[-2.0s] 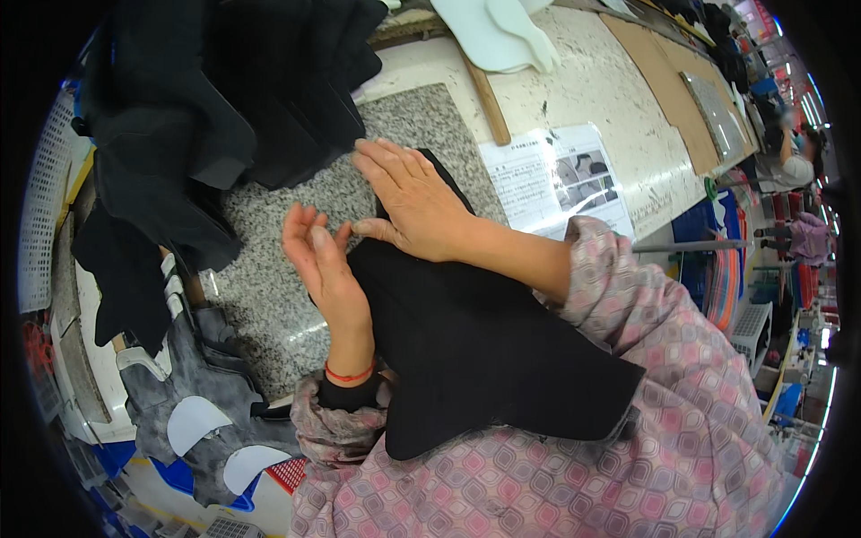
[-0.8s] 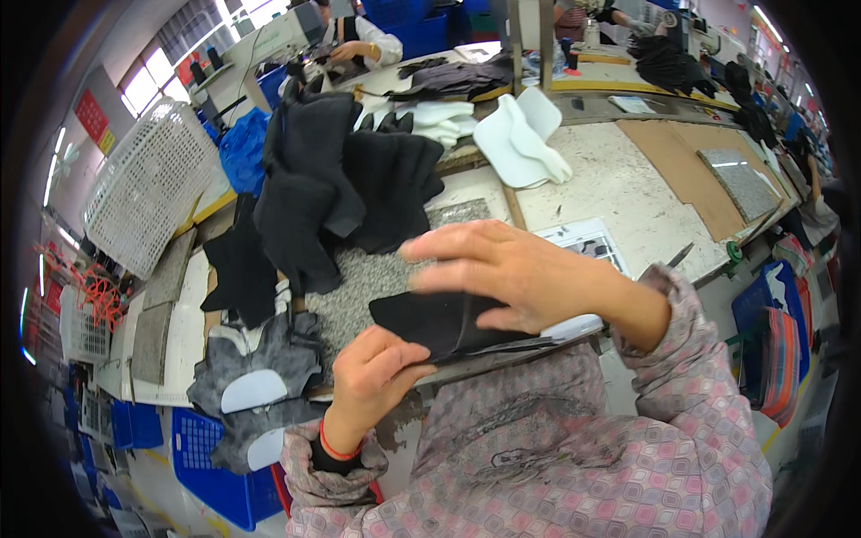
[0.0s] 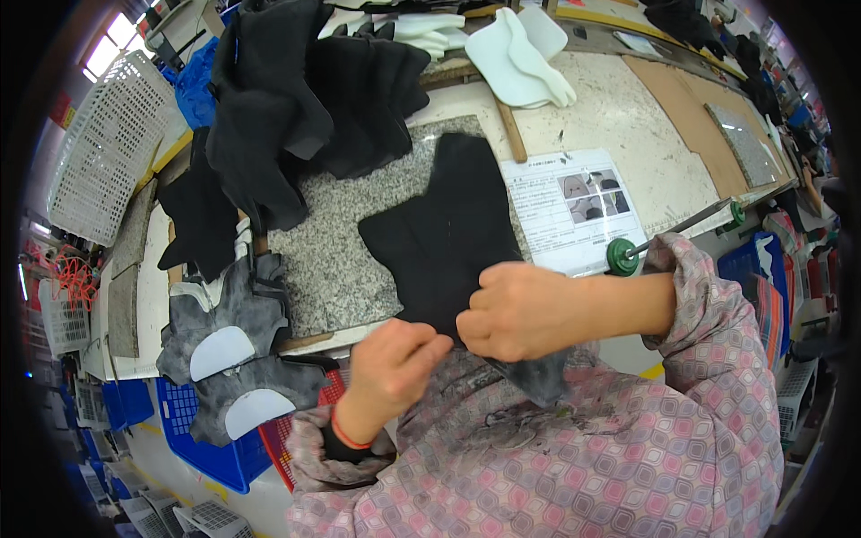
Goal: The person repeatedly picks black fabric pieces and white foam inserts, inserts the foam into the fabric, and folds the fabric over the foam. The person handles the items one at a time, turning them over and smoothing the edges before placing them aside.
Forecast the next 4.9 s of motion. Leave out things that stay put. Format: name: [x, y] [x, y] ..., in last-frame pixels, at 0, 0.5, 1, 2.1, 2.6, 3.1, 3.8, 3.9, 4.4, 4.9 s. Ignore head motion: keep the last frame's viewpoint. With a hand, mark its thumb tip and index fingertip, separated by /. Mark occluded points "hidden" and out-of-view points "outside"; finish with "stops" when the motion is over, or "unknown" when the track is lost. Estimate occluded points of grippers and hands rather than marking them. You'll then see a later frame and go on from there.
black padded fabric shoe upper: [455, 256] [390, 185] [396, 181] [388, 174] [388, 176] [378, 173] [373, 162] [382, 164] [367, 172] [392, 211]
left hand: [433, 355]/[444, 342] [425, 292]/[427, 277] [429, 291]/[427, 279] [446, 256]/[439, 239] [447, 256]/[433, 206] [453, 260]/[435, 212] [442, 247]/[439, 223] [415, 250]/[411, 228] [437, 251]/[420, 207] [450, 312]/[453, 270]
right hand: [495, 345]/[496, 337] [500, 281]/[484, 254] [463, 217]/[483, 212] [455, 209]/[469, 191] [485, 241]/[507, 232] [446, 189]/[465, 190] [433, 205]/[434, 172] [412, 244]/[410, 203] [419, 210]/[427, 162] [516, 322]/[505, 280]

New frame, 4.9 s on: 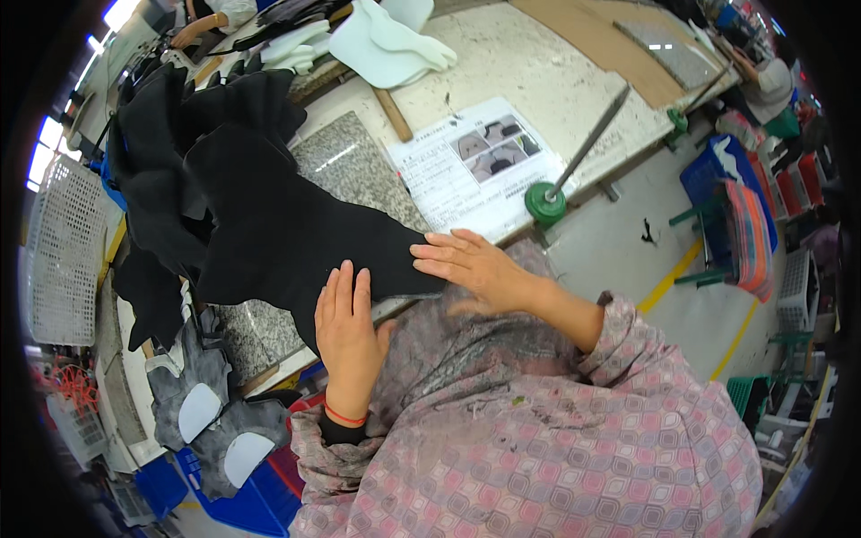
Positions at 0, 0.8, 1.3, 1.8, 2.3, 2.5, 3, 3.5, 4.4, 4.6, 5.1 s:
black padded fabric shoe upper: [289, 235] [305, 140] [510, 256] [507, 279] [530, 310] [506, 386] [125, 150] [171, 102] [103, 192] stops
black and gray shoe upper with white patch: [191, 393] [191, 393] [191, 393] [191, 393] [191, 393] [191, 393] [191, 393] [191, 393] [225, 369] [218, 378] [172, 384]
left hand: [378, 314]/[364, 272] [133, 292]/[173, 139] [375, 305]/[370, 218] [371, 310]/[339, 228] [455, 320]/[378, 141] [422, 451]/[332, 312] [73, 395]/[54, 382] [164, 459]/[159, 454] [163, 418]/[148, 412] [166, 426]/[160, 417] [152, 428]/[142, 418]
right hand: [452, 304]/[419, 266] outside [269, 200]/[314, 170] [332, 162]/[363, 161] [422, 315]/[390, 263] [501, 319]/[475, 271] [130, 77]/[141, 74] [162, 50]/[165, 6] [152, 356]/[172, 340] [133, 329]/[156, 345] [126, 285]/[154, 309]

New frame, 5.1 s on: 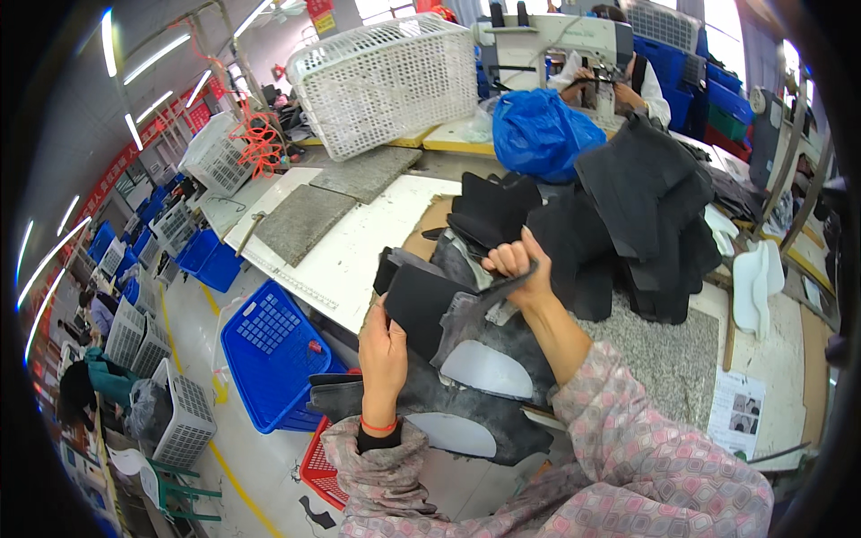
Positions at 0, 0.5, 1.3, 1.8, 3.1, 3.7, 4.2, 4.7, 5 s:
black and gray shoe upper with white patch: [478, 330] [589, 375] [725, 395] [620, 416] [624, 380] stops
white foam insert: [755, 288] [755, 288] [755, 288] [753, 288] [712, 369] [704, 466] [693, 470] [680, 472] [716, 425]
left hand: [396, 317]/[390, 297] [378, 316]/[375, 305] [677, 472]/[690, 396] [588, 432]/[588, 415] [680, 425]/[671, 373] [668, 445]/[669, 402] [660, 508]/[672, 450] [657, 484]/[654, 445] [657, 444]/[665, 412]
right hand: [525, 224]/[530, 272] [666, 281]/[657, 301] [810, 234]/[789, 246] [745, 291]/[744, 292] [729, 414]/[729, 385] [720, 480]/[722, 456] [682, 503]/[684, 478] [692, 481]/[694, 468] [721, 408]/[708, 390]

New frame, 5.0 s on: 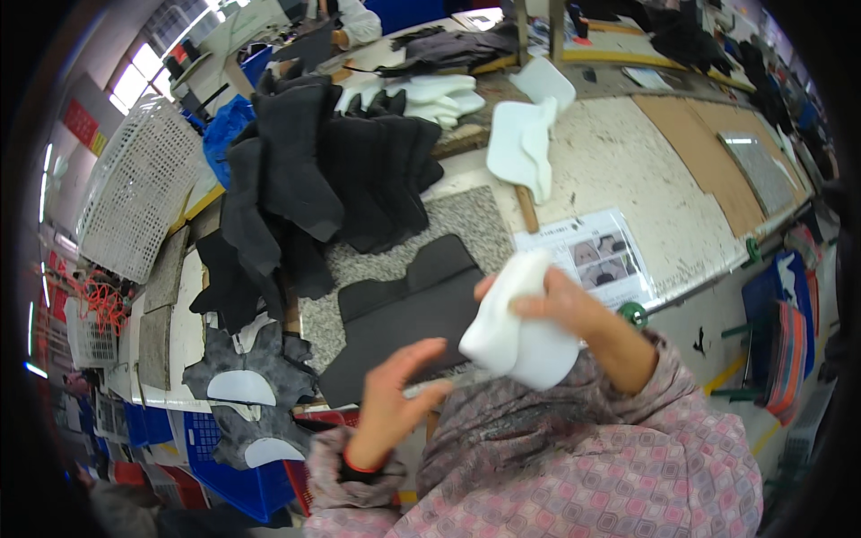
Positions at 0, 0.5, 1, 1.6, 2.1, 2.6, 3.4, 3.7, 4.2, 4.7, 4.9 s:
black and gray shoe upper with white patch: [404, 316] [444, 366] [539, 465] [552, 461] [531, 483] [536, 481] [528, 434] [522, 434] [521, 432] [510, 438] [524, 433]
white foam insert: [521, 327] [518, 318] [636, 390] [735, 305] [510, 392] [513, 390] [495, 377] [507, 371] [494, 375] [494, 362] [497, 365]
left hand: [449, 384]/[440, 345] [417, 360]/[428, 310] [491, 464]/[517, 432] [513, 475]/[508, 467] [479, 482]/[478, 430] [493, 479]/[471, 442] [460, 421]/[462, 395] [480, 414]/[490, 372] [488, 421]/[481, 392] [492, 401]/[486, 377] [495, 407]/[489, 383]
right hand: [503, 310]/[484, 291] [503, 340]/[489, 301] [628, 409]/[607, 363] [727, 323]/[688, 240] [531, 398]/[468, 373] [542, 395]/[475, 372] [535, 311]/[535, 305] [568, 362]/[578, 325] [554, 360]/[561, 339] [562, 367]/[566, 332] [557, 361]/[552, 314]

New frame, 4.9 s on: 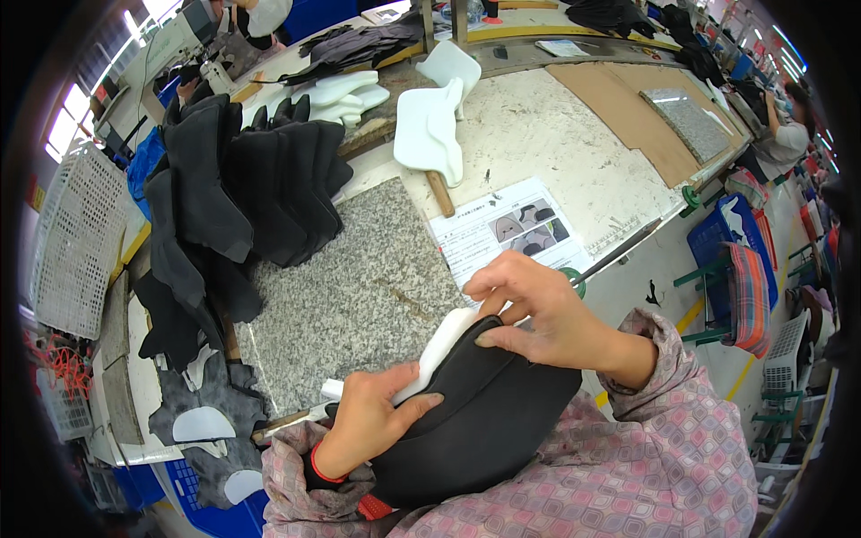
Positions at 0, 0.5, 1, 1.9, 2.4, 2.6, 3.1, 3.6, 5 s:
black and gray shoe upper with white patch: [478, 420] [486, 429] [480, 435] [476, 434] [467, 437] [466, 440] [474, 445] [345, 347] [383, 330]
white foam insert: [430, 356] [454, 370] [461, 371] [430, 367] [436, 373] [436, 382] [433, 396] [359, 190] hidden
left hand: [437, 400]/[426, 376] [448, 412]/[439, 376] [444, 411]/[443, 380] [422, 408]/[413, 399] [416, 404]/[399, 396] [410, 395]/[385, 377] [408, 390]/[412, 378] [181, 425]/[123, 348] [352, 375]/[345, 359]
right hand: [488, 343]/[468, 296] [504, 367]/[492, 338] [509, 368]/[500, 333] [465, 390]/[453, 360] [474, 400]/[437, 356] [482, 412]/[440, 377] [461, 448]/[473, 407] [438, 306]/[457, 223] [448, 295]/[439, 295]

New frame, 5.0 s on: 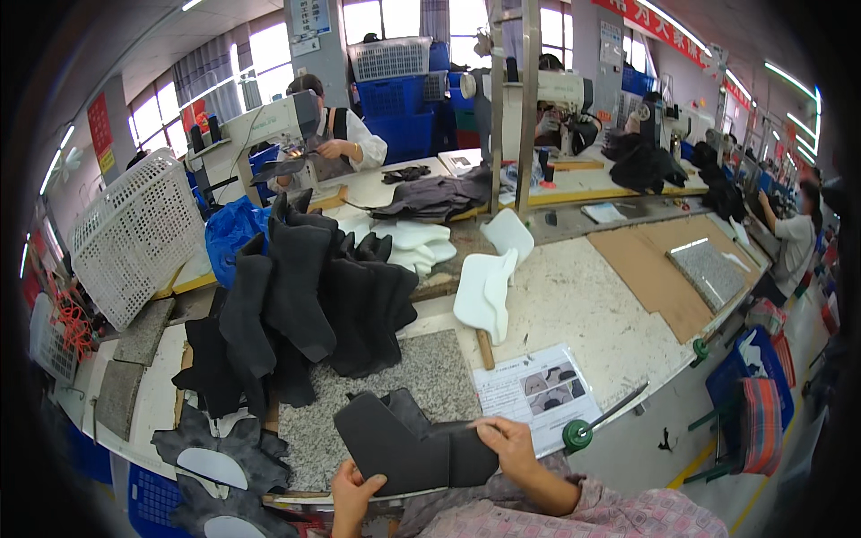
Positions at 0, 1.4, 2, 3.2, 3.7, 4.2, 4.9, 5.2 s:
black and gray shoe upper with white patch: [417, 447] [381, 430] [450, 474] [571, 485] [595, 386] [590, 386] [596, 401] [590, 405]
left hand: [380, 475]/[375, 461] [368, 377]/[392, 356] [399, 423]/[420, 415] [480, 488]/[488, 457] [518, 423]/[519, 392] [550, 401]/[549, 377] [560, 430]/[552, 406] [554, 435]/[544, 407]
right hand: [478, 429]/[470, 428] [455, 514]/[452, 482] [525, 471]/[524, 459] [647, 446]/[639, 421] [627, 334]/[614, 331] [624, 371]/[589, 367] [603, 356]/[592, 353] [607, 352]/[600, 348]

